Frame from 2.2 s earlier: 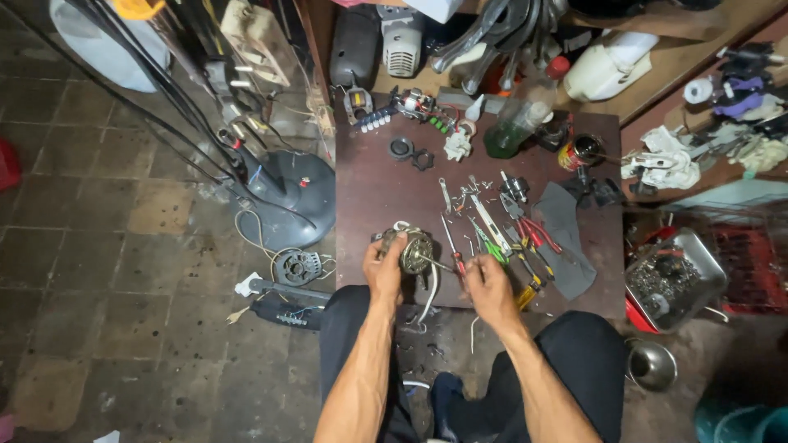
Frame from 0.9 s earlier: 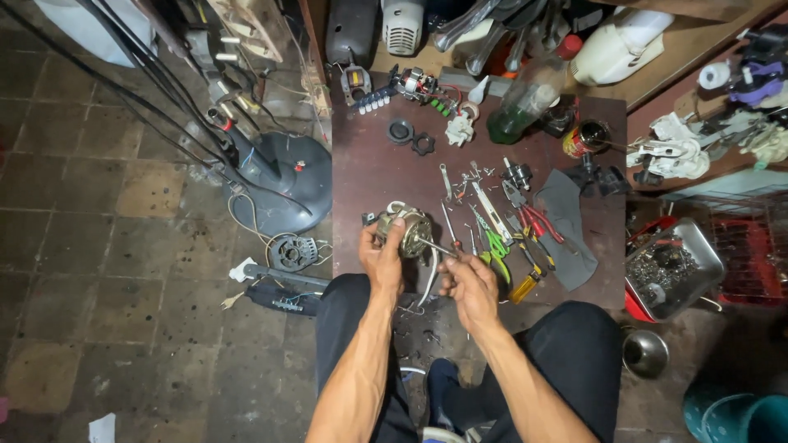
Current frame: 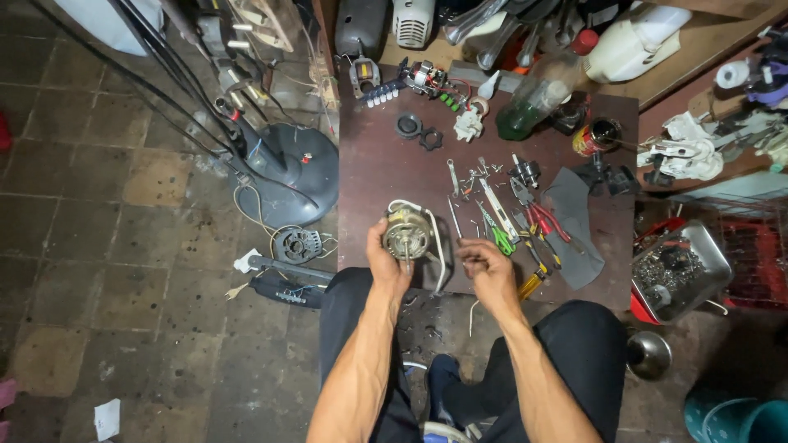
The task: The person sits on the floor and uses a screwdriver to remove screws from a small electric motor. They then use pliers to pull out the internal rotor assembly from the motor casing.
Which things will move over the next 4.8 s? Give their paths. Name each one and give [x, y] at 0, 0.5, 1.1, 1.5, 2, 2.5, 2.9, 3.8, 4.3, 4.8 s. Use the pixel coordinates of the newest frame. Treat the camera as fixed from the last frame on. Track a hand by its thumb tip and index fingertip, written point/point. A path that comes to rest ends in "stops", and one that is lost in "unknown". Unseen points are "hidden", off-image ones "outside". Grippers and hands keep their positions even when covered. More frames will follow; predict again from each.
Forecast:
small electric motor: [406, 235] [418, 241] [419, 235] [416, 223] [409, 217] [415, 215] [421, 218] [418, 231] [435, 242] [424, 242]
red-handled pliers: [537, 210] [537, 210] [537, 210] [538, 211] [560, 212] [443, 287] [435, 289] [434, 288] [435, 315] [470, 302]
short orange-red screwdriver: [477, 236] [483, 254] stops
left hand: [389, 219]/[396, 216] [396, 222]/[411, 217] [396, 220]/[415, 211] [395, 209]/[410, 214] [402, 212]/[407, 211] [409, 217]/[427, 212] [415, 221]/[430, 217] [402, 222]/[426, 218] [438, 234]/[429, 220] [425, 236]/[414, 224]
right hand: [471, 265]/[459, 257] [448, 260]/[453, 240] [542, 246]/[555, 228] [542, 224]/[545, 214] [549, 232]/[551, 212] [445, 325]/[434, 287] [439, 311]/[424, 300] [435, 309]/[421, 322] [431, 343]/[412, 330] [473, 325]/[460, 325]

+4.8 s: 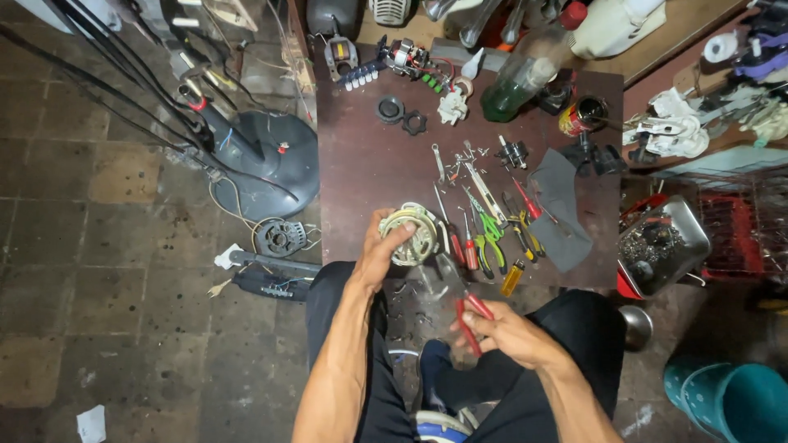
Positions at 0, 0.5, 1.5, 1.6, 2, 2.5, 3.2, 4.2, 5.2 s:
small electric motor: [410, 235] [415, 241] [420, 252] [425, 261] [442, 238] [424, 226] [405, 229] [417, 250] [415, 248]
red-handled pliers: [461, 300] [453, 308] [438, 320] [440, 332] [457, 311] [429, 303] [441, 300] [443, 320] [458, 317]
left hand: [411, 230]/[399, 216] [412, 230]/[411, 226] [422, 240]/[429, 237] [431, 250]/[438, 242] [395, 224]/[429, 222] [401, 229]/[425, 220] [392, 221]/[403, 216] [413, 245]/[427, 228] [417, 226]/[424, 218]
right hand: [464, 318]/[450, 318] [462, 327]/[439, 323] [438, 339]/[434, 355] [439, 345]/[436, 363] [459, 326]/[444, 342] [433, 322]/[413, 318] [441, 321]/[420, 305] [441, 337]/[437, 354] [463, 343]/[444, 333]

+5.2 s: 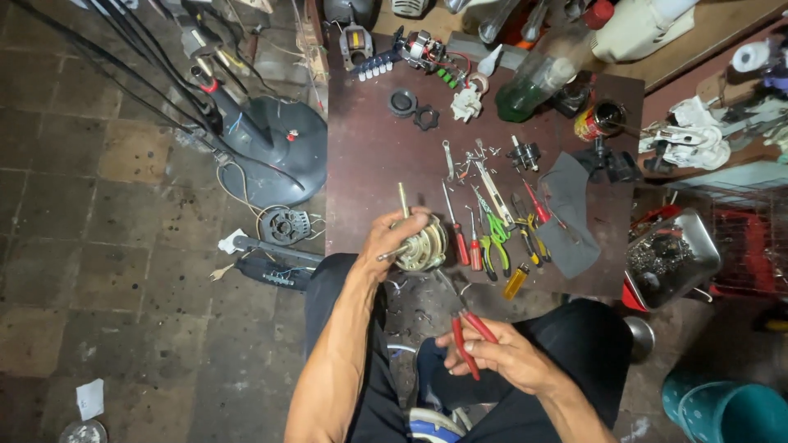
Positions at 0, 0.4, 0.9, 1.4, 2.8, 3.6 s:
small electric motor: [420, 242] [419, 249] [421, 259] [428, 269] [411, 208] [411, 194]
red-handled pliers: [459, 315] [457, 314] [451, 326] [451, 337] [527, 228] [527, 228]
left hand: [424, 220]/[431, 213] [431, 227]/[434, 220] [443, 241]/[444, 231] [458, 264]/[457, 255] [390, 183]/[390, 221] [420, 217]/[400, 171]
right hand: [463, 342]/[444, 331] [463, 343]/[442, 329] [450, 337]/[445, 358] [449, 352]/[442, 369] [450, 242]/[459, 221] [458, 247]/[451, 230]

